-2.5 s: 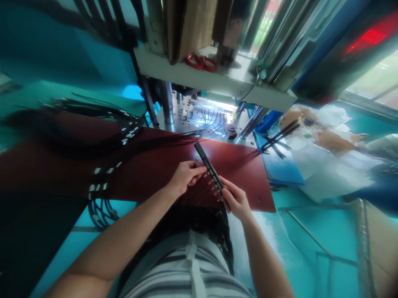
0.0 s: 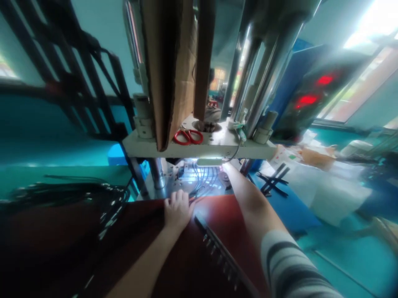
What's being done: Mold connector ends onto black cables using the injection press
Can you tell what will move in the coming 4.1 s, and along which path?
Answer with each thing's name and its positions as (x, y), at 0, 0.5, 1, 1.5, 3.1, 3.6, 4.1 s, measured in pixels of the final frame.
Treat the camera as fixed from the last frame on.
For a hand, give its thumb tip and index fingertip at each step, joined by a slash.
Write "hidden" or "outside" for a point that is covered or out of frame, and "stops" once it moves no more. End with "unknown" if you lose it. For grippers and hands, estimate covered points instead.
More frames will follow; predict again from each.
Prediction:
black metal fixture bar: (223, 255) (223, 255) (223, 255) (223, 255) (221, 238) (225, 235) (228, 232)
black metal fixture bar: hidden hidden hidden (206, 178) (260, 223) stops
bundle of black cables: (155, 215) (155, 215) (150, 219) (217, 263) (48, 297) hidden hidden
left hand: (193, 200)/(186, 199) (193, 200)/(187, 197) (185, 201)/(186, 196) (226, 238)/(239, 231) (70, 165)/(92, 204) unknown

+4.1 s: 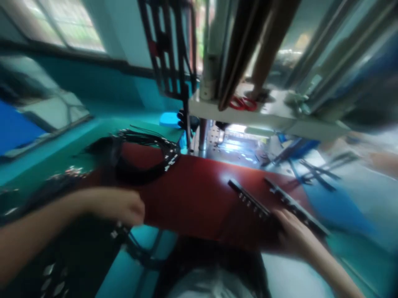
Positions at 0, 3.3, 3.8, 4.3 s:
bundle of black cables: (221, 236) (228, 186) (228, 186) (224, 188)
left hand: (144, 214)/(145, 215) (249, 151)/(252, 142) (250, 150)/(252, 140) (240, 142)/(241, 135)

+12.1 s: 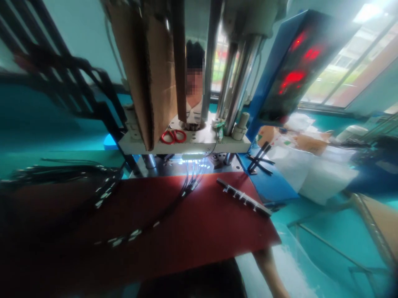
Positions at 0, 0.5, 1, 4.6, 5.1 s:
right hand: (249, 239)/(255, 229) (249, 238)/(252, 228) (267, 265)/(258, 258) unknown

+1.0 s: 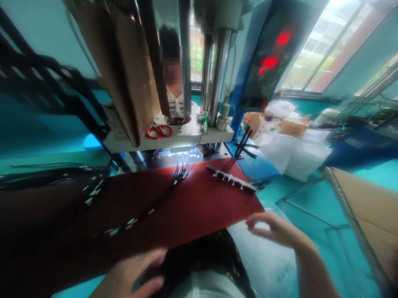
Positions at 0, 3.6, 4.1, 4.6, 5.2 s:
bundle of black cables: hidden hidden hidden (129, 277) (175, 233)

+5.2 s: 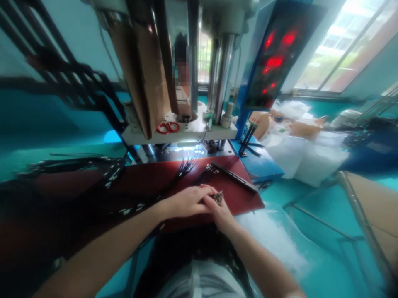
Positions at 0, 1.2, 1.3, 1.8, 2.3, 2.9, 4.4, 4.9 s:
black metal fixture bar: (234, 177) (236, 178) (233, 179) (218, 174) (220, 176) (217, 176) stops
bundle of black cables: (177, 215) (177, 198) (179, 198) (180, 200) (179, 194) (182, 210) (179, 213) (178, 207)
left hand: (212, 211)/(217, 200) (214, 191)/(212, 191) (214, 192)/(213, 191) (214, 194)/(213, 200) (214, 185)/(213, 186) (216, 191)/(212, 193) (213, 182)/(211, 186) (210, 176)/(208, 180)
right hand: (207, 196)/(204, 185) (240, 194)/(239, 194) (234, 194)/(232, 192) (222, 183)/(215, 189) (223, 182)/(217, 189) (220, 184)/(216, 192) (216, 184)/(211, 188) (220, 185)/(217, 178)

